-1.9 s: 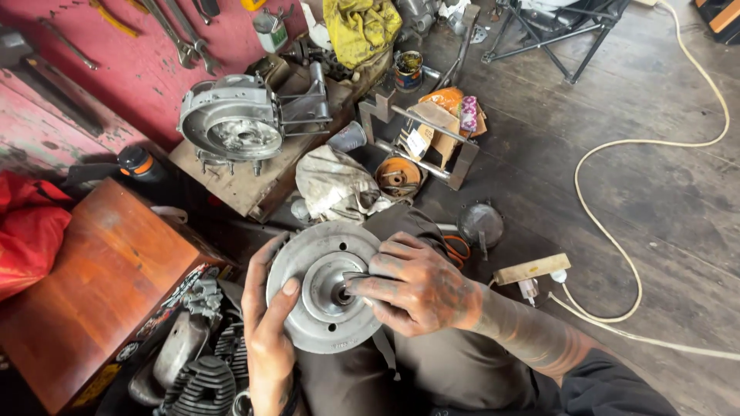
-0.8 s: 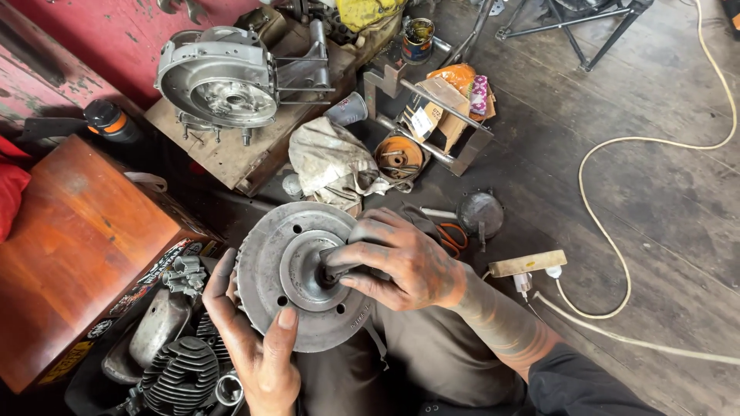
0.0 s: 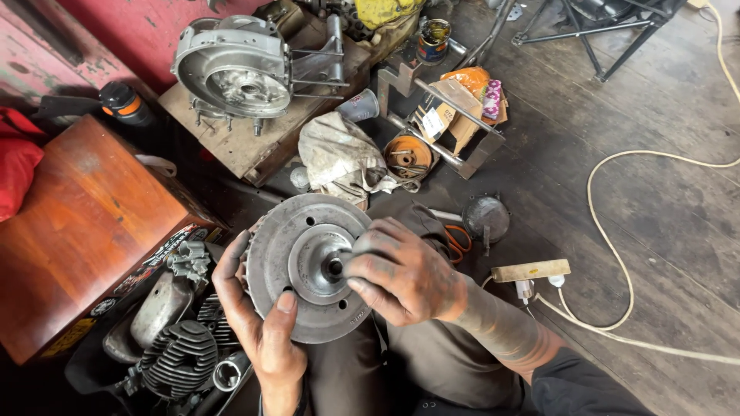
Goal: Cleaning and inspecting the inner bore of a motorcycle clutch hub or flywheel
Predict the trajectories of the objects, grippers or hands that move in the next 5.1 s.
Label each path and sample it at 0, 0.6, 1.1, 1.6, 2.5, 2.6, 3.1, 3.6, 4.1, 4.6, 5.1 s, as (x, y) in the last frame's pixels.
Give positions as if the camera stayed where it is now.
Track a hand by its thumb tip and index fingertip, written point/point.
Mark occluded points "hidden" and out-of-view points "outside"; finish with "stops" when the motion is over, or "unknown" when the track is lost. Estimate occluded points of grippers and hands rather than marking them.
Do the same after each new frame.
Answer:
finned metal flywheel: (313, 268) (305, 274) (307, 275) (308, 271) (311, 272) (310, 271) (308, 274) stops
left hand: (286, 299)/(243, 238) (300, 299)/(242, 248) (307, 323)/(236, 267) (295, 318)/(231, 263) (299, 313)/(235, 260) (302, 310)/(237, 259) (301, 312)/(243, 254) stops
right hand: (354, 278)/(350, 269) (365, 253)/(348, 245) (355, 266)/(342, 250) (352, 267)/(341, 259) (358, 256)/(345, 253) (358, 258)/(348, 253) (366, 250)/(353, 244) (364, 256)/(351, 250) stops

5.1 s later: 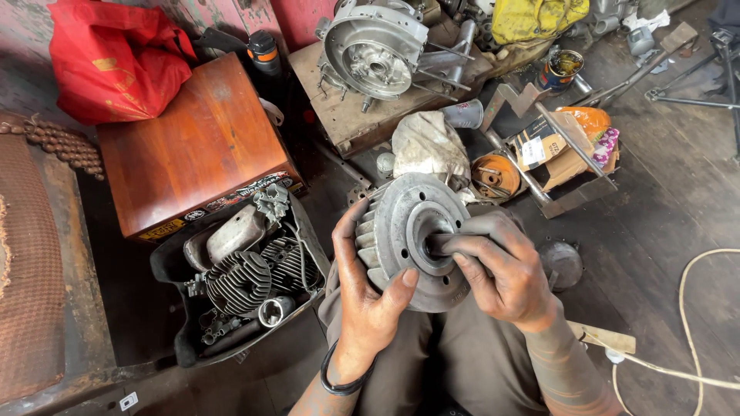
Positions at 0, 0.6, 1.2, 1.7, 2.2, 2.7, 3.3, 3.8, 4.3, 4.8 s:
small piece of sandpaper: (437, 244) (451, 226) (450, 226) (442, 233) (437, 242) (440, 241) (464, 235) (458, 238) (448, 231) (441, 231)

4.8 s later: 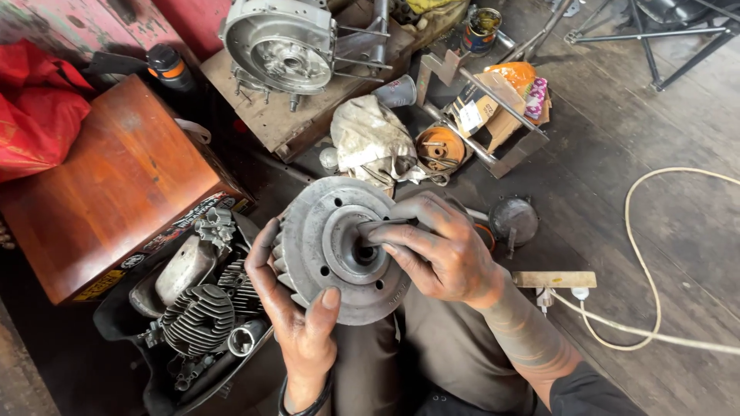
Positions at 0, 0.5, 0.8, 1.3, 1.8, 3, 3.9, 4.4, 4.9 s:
small piece of sandpaper: (368, 232) (368, 233) (367, 232) (380, 229) (379, 231) (377, 226) (378, 228) (378, 235) (379, 244)
right hand: (390, 243)/(371, 235) (392, 244)/(374, 236) (392, 243)/(375, 236) (397, 243)/(381, 236) (396, 243)/(378, 235) (396, 237)/(376, 233) (403, 219)/(382, 236) (392, 236)/(387, 229) (396, 243)/(391, 241)

